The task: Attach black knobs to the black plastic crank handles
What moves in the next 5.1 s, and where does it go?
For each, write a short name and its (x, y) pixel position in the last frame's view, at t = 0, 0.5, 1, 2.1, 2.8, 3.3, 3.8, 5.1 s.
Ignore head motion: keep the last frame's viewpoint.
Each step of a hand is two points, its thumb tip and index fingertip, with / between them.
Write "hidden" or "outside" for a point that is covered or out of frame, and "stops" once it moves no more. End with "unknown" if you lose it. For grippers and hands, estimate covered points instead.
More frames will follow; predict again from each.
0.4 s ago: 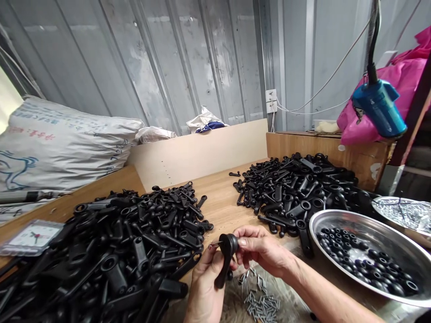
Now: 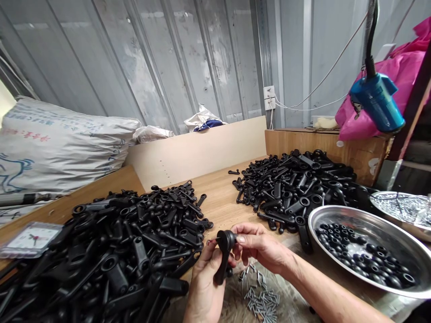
black plastic crank handle with screw: (225, 249) (225, 248) (224, 249) (233, 253) (230, 252) stops
right hand: (237, 236)/(231, 242) (235, 238)/(232, 240) (232, 236)/(235, 247) (233, 230)/(236, 250) (232, 234)/(233, 251) stops

